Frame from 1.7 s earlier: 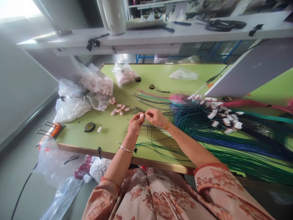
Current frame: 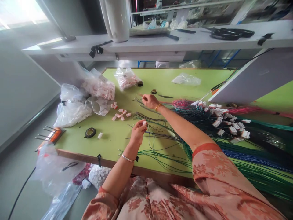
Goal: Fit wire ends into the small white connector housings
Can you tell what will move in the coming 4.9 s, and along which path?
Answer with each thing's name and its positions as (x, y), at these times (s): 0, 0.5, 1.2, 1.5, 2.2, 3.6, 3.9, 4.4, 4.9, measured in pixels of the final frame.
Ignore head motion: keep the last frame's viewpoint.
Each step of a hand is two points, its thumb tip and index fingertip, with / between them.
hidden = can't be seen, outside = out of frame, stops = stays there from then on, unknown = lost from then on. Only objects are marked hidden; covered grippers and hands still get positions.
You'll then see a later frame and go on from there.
thin teal wire: (150, 105) (155, 120) (154, 124) (154, 126) (152, 133) (153, 129) (158, 125) stops
thin pink wire: hidden hidden hidden hidden hidden hidden hidden (155, 99) (150, 95)
right hand: (144, 100)/(143, 101) (150, 119)/(150, 120) (150, 121)/(150, 123) (150, 123)/(151, 124) (150, 120)/(151, 122) (152, 116)/(151, 117) (156, 97)/(155, 97) (155, 98)/(154, 96) (144, 92)/(143, 92)

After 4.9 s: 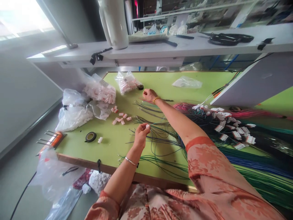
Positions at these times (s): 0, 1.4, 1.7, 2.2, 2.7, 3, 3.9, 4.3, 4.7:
small white connector housing: (148, 126) (150, 126) (151, 127) (149, 127) (150, 128) (151, 125) (213, 109) hidden hidden
thin dark wire: (157, 137) (159, 142) (159, 143) (158, 143) (159, 144) (160, 143) (197, 118) hidden hidden
thin teal wire: (158, 130) (157, 138) (157, 138) (156, 139) (157, 139) (159, 138) (199, 115) hidden hidden
thin pink wire: (150, 98) (159, 123) (160, 124) (161, 122) (162, 123) (164, 120) (199, 110) hidden hidden
left hand: (151, 126)/(148, 124) (152, 127)/(149, 124) (154, 128)/(150, 125) (152, 128)/(148, 125) (154, 129)/(149, 126) (151, 126)/(150, 122) (139, 123)/(138, 120) (121, 122)/(124, 119) (120, 124)/(122, 120)
right hand: (144, 95)/(144, 96) (155, 127)/(155, 127) (155, 127)/(155, 128) (153, 126)/(152, 128) (153, 127)/(153, 128) (154, 131)/(153, 121) (206, 113)/(214, 105) (213, 117)/(211, 111) (183, 124)/(181, 120)

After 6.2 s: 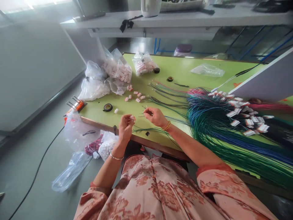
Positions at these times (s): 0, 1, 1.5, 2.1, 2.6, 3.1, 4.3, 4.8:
small white connector housing: (132, 118) (143, 116) (143, 116) (145, 118) (144, 119) (145, 118) (139, 122) (144, 116)
thin green wire: (157, 122) (162, 134) (163, 134) (163, 135) (162, 135) (162, 135) (158, 129) (161, 130)
thin blue wire: hidden hidden hidden hidden hidden hidden (152, 113) (157, 117)
left hand: (134, 119)/(132, 117) (145, 118)/(143, 115) (145, 116)/(142, 115) (147, 118)/(144, 116) (146, 119)/(144, 117) (147, 119)/(144, 117) (141, 123)/(139, 120) (145, 117)/(143, 115)
right hand: (144, 115)/(144, 116) (148, 119)/(151, 122) (147, 120)/(149, 122) (148, 122)/(149, 124) (148, 124)/(149, 125) (147, 124)/(148, 125) (144, 115)/(144, 116) (149, 117)/(150, 118)

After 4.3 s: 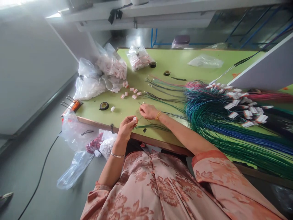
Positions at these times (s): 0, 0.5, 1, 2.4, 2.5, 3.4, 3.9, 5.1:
small white connector housing: (136, 119) (139, 114) (143, 113) (143, 113) (143, 113) (144, 113) (143, 108) (148, 110)
thin green wire: (154, 125) (157, 126) (159, 128) (156, 124) (156, 123) (156, 123) (160, 121) (160, 128)
thin blue wire: (149, 109) (153, 113) (156, 115) (159, 115) (159, 114) (158, 114) (157, 112) hidden
thin black wire: hidden hidden hidden (159, 99) (159, 99) (157, 91) (156, 105) (157, 114)
left hand: (137, 120)/(135, 117) (140, 114)/(139, 112) (144, 113)/(143, 111) (145, 112)/(143, 111) (145, 112)/(143, 111) (146, 112)/(144, 111) (144, 108)/(143, 107) (150, 109)/(147, 109)
right hand: (141, 112)/(141, 113) (145, 114)/(146, 115) (149, 115)/(150, 117) (155, 99)/(154, 99) (155, 98)/(154, 99) (149, 90)/(150, 89) (148, 104)/(149, 105) (150, 112)/(154, 115)

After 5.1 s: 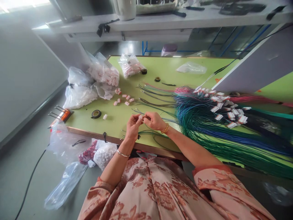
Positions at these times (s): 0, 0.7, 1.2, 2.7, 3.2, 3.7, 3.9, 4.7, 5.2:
small white connector housing: (141, 117) (138, 113) (138, 116) (143, 112) (144, 112) (144, 111) (145, 111) (145, 107) (144, 106)
thin green wire: (153, 134) (152, 128) (153, 127) (156, 129) (156, 130) (155, 130) (156, 130) (155, 123) (155, 122)
thin black wire: (150, 120) (150, 121) (151, 122) (152, 123) (152, 124) (152, 124) (153, 124) (153, 115) (153, 114)
thin dark wire: hidden hidden (155, 103) (153, 113) (152, 115) (151, 122) (151, 123) (153, 111) (153, 111)
thin gray wire: hidden hidden hidden hidden hidden hidden hidden (161, 97) (151, 93)
left hand: (142, 116)/(140, 116) (141, 114)/(138, 112) (140, 115)/(138, 114) (143, 113)/(142, 109) (146, 112)/(144, 111) (147, 111)/(144, 110) (148, 110)/(145, 109) (146, 106)/(144, 105) (146, 106)/(144, 105)
right hand: (143, 119)/(146, 122) (148, 103)/(148, 104) (152, 100)/(150, 99) (148, 113)/(149, 113) (147, 114)/(149, 115) (146, 113)/(149, 116) (148, 113)/(150, 115) (159, 98)/(158, 97) (145, 92)/(144, 93)

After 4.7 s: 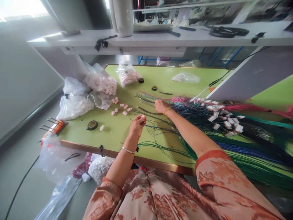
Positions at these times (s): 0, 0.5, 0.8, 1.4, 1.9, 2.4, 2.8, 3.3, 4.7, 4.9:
thin dark wire: (152, 122) (151, 122) (151, 122) (150, 130) (150, 131) (151, 132) (150, 131) (152, 124) stops
thin gray wire: (158, 106) (150, 104) (150, 110) (153, 118) (153, 119) (151, 121) (150, 124) (155, 123) stops
thin teal wire: hidden hidden hidden hidden hidden hidden hidden (155, 101) (144, 94) (144, 100)
right hand: (157, 107)/(156, 106) (143, 102)/(143, 103) (143, 109)/(144, 110) (148, 117)/(150, 120) (148, 117)/(150, 120) (147, 119)/(148, 121) (146, 119)/(147, 121) (151, 101)/(151, 102) (138, 92)/(137, 93) (137, 98)/(137, 100)

